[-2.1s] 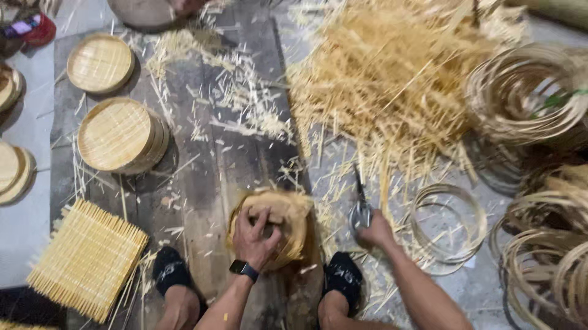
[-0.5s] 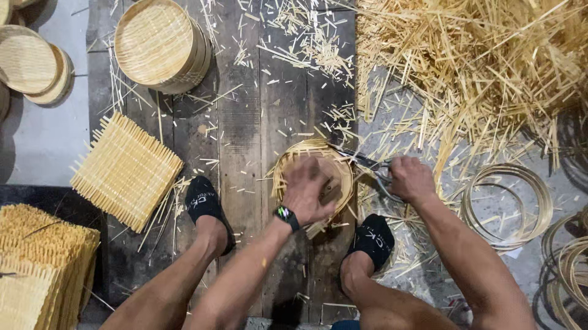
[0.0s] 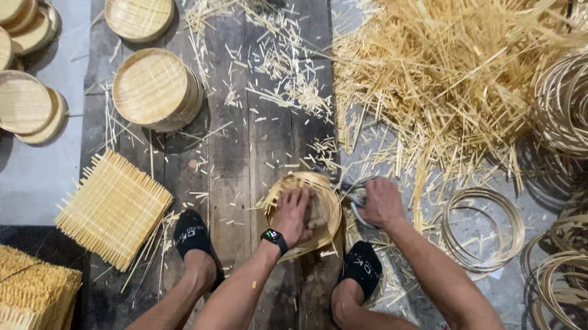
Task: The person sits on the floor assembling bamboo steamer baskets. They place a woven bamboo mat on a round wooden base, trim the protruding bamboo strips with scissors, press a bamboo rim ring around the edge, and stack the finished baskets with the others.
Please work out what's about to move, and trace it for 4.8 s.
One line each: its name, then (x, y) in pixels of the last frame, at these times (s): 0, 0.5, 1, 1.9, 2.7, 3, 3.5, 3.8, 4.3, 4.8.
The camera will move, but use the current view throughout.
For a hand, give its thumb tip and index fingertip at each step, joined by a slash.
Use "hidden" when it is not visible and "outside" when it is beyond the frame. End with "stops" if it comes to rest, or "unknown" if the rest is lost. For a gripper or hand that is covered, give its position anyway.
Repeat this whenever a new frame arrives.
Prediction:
large metal scissors: (350, 192) (349, 193) (342, 193) (343, 189) (337, 188) (341, 190) (342, 191) (340, 193) (337, 196) (380, 174)
round wooden mold with block handle: (304, 211) (300, 211) (302, 211) (304, 212) (301, 215) (302, 212) (301, 216) (301, 218) (300, 221) (298, 223)
round woven bamboo tray: (303, 212) (300, 211) (301, 211) (304, 212) (301, 215) (302, 212) (301, 216) (301, 218) (300, 221) (298, 223)
left hand: (307, 232)/(309, 190) (295, 218)/(319, 190) (306, 222)/(308, 186) (328, 229)/(309, 191) (308, 250)/(320, 212) (324, 223)/(301, 192) (317, 239)/(315, 197) (309, 246)/(321, 204) (301, 243)/(323, 223) (314, 234)/(318, 212)
right hand: (360, 208)/(376, 195) (363, 200)/(367, 196) (360, 209)/(368, 191) (355, 202)/(374, 196) (363, 196)/(368, 188) (363, 204)/(371, 192) (359, 200)/(369, 197) (358, 199)/(369, 191) (346, 208)/(358, 184) (377, 180)/(397, 177)

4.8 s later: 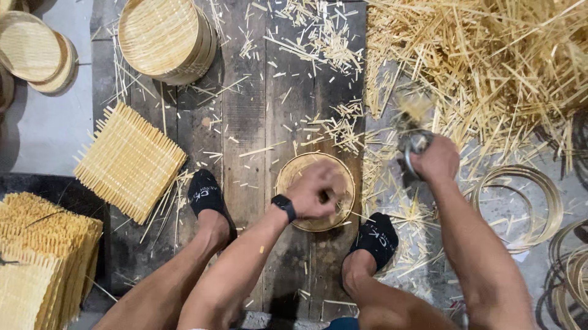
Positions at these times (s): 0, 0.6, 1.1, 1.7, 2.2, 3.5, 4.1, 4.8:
large metal scissors: (411, 145) (434, 149) stops
round wooden mold with block handle: (315, 191) (324, 200) (321, 195) (323, 175) (319, 170) (342, 177) (409, 173) (398, 180)
round woven bamboo tray: (315, 192) (326, 202) (322, 198) (325, 180) (318, 175) (334, 174) (293, 173) (291, 171)
left hand: (331, 203)/(337, 181) (335, 160)/(327, 157) (294, 176)/(284, 175) (298, 196)/(305, 194) (295, 189)/(296, 184) (317, 161)/(320, 154) (249, 144)/(257, 159) (334, 189)/(321, 169)
right hand: (405, 151)/(428, 149) (356, 183)/(360, 187) (355, 192)/(357, 189) (355, 192)/(353, 198) (351, 187)/(356, 188) (339, 190)/(367, 168) (428, 189)/(425, 172) (417, 190)/(412, 191)

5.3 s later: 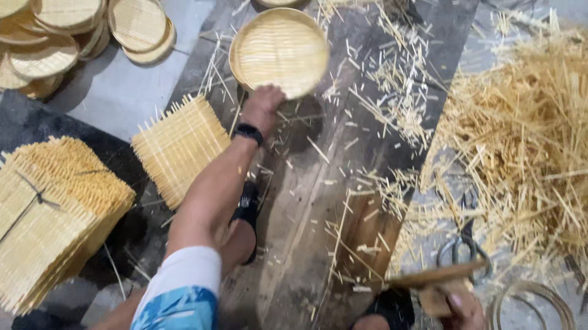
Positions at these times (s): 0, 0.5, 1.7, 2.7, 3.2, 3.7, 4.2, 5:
round wooden mold with block handle: (438, 279) (433, 278) (352, 220) hidden hidden hidden hidden hidden
round woven bamboo tray: (280, 53) (268, 53) (270, 62) stops
woven bamboo mat: (182, 149) (182, 149) (185, 151) (358, 228) (356, 227) (360, 231) stops
bamboo rim ring: hidden hidden outside outside outside outside (511, 315) outside
left hand: (275, 104)/(283, 100) (268, 98)/(271, 89) (213, 185)/(204, 181) (333, 257)/(335, 244) (310, 208)/(307, 202) (281, 199)/(268, 180) (406, 229)/(409, 203) (392, 250)/(379, 300)
right hand: (462, 285)/(454, 271) (469, 273)/(458, 257) (376, 278)/(375, 277) (385, 234)/(386, 231) (386, 238)/(392, 234) outside outside (382, 326)/(398, 326)

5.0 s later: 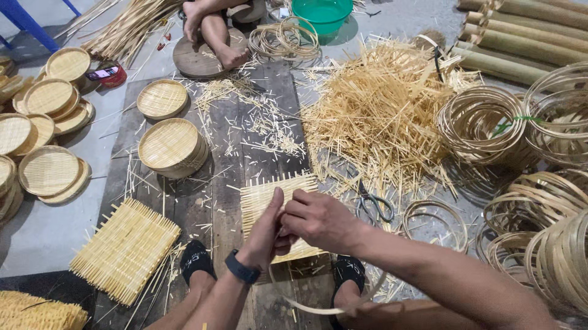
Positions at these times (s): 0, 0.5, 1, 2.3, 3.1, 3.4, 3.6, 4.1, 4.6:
bamboo rim ring: (326, 261) (301, 225) (292, 225) (282, 220) (285, 223) stops
left hand: (273, 191)/(284, 224) (261, 188)/(275, 200) (242, 185)/(244, 204) (250, 228)/(250, 225) (256, 226)/(252, 223) (256, 226)/(253, 225) (255, 227)/(251, 225) (279, 202)/(280, 200) (278, 198)/(279, 201)
right hand: (284, 229)/(291, 223) (304, 173)/(311, 164) (324, 176)/(313, 187) (316, 213)/(317, 207) (314, 209)/(318, 206) (314, 212)/(318, 209) (313, 211)/(315, 209) (275, 269)/(270, 237) (289, 199)/(287, 198)

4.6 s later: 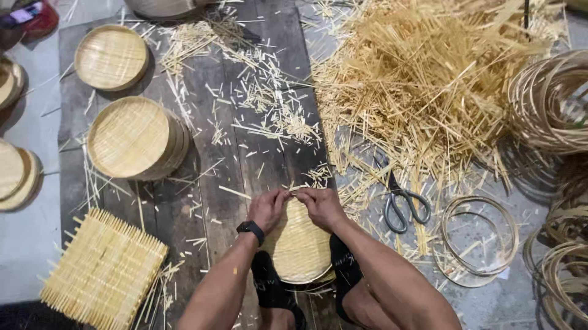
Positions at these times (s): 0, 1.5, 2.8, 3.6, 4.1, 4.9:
large metal scissors: (399, 195) (391, 197) (366, 234) (360, 221) (356, 213) (358, 210)
round wooden mold with block handle: hidden (296, 239) (306, 233) stops
left hand: (284, 192)/(286, 192) (292, 279)/(294, 261) (321, 246)/(289, 213) (313, 254)/(302, 207) (321, 251)/(297, 202) (334, 234)/(295, 207)
right hand: (300, 195)/(296, 192) (398, 211)/(404, 207) (369, 247)/(381, 236) (374, 229)/(379, 224) (365, 221)/(371, 210) (367, 217)/(374, 205)

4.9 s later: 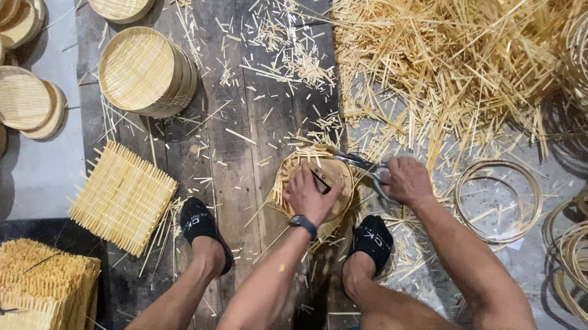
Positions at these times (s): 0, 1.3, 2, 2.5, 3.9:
large metal scissors: (372, 169) (365, 167) (366, 171) (370, 171) (359, 170)
left hand: (343, 189)/(304, 159) (335, 207)/(316, 162) (328, 211)/(325, 165) (329, 208)/(319, 163) (323, 220)/(336, 187)

